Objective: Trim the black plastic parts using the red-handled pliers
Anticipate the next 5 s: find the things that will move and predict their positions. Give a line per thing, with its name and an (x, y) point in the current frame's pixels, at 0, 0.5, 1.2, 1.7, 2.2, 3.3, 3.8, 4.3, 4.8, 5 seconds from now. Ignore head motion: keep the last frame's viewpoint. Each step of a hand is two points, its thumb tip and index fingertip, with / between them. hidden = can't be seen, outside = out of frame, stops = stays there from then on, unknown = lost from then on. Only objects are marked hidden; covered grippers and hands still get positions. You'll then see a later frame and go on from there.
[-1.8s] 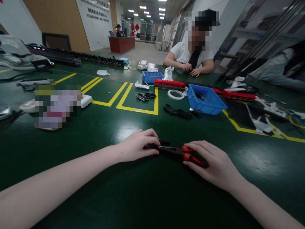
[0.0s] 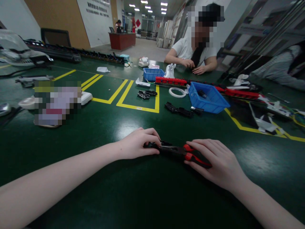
left hand: (158, 153)/(160, 149) (158, 152)/(159, 149) (158, 154)/(163, 145) (158, 153)/(160, 148) (158, 152)/(159, 149) (158, 152)/(159, 149) (159, 152)/(163, 141) stops

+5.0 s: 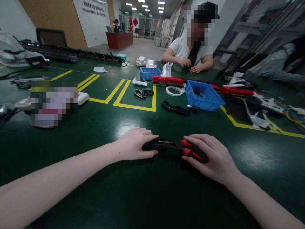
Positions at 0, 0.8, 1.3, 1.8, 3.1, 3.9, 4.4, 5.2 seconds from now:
red-handled needle-nose pliers: (184, 148) (184, 146) (185, 145) (173, 141) (180, 140) (181, 144) (179, 147) (179, 148)
black plastic part: (153, 145) (151, 140) (155, 139) (155, 140) (151, 138) (149, 150) (149, 148) (149, 146)
left hand: (157, 151)/(160, 137) (156, 147)/(160, 131) (160, 145)/(163, 133) (162, 148)/(165, 130) (156, 155)/(157, 127) (159, 163)/(159, 137) (156, 161)/(159, 137) (159, 161)/(160, 134)
right hand: (186, 154)/(184, 138) (184, 153)/(182, 139) (184, 151)/(180, 140) (176, 147)/(169, 139) (181, 141)/(179, 131) (176, 150)/(182, 134) (176, 153)/(179, 139) (176, 152)/(179, 143)

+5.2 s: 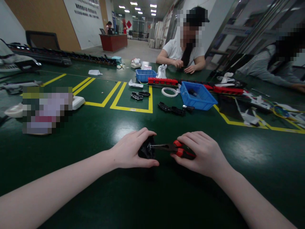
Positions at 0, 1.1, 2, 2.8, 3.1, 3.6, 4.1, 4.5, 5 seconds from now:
right hand: (174, 152)/(176, 143) (172, 152)/(175, 144) (171, 154)/(174, 146) (173, 157)/(173, 152) (176, 154)/(175, 150) (177, 155)/(176, 151) (175, 155)/(175, 151) stops

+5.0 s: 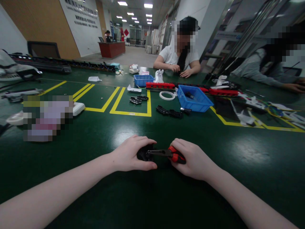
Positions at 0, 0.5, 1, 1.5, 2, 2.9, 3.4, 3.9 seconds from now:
black plastic part: (145, 153) (146, 153) (146, 152) (147, 145) (150, 147) (150, 150) stops
left hand: (158, 166)/(158, 144) (157, 168)/(158, 139) (157, 168)/(158, 137) (154, 157)/(158, 129) (153, 157)/(160, 136) (156, 159)/(161, 145) stops
right hand: (173, 159)/(173, 155) (173, 158)/(173, 155) (173, 158)/(173, 154) (175, 153)/(175, 148) (174, 154)/(173, 150) (174, 154)/(172, 148) (173, 154)/(171, 149) (177, 152)/(175, 147)

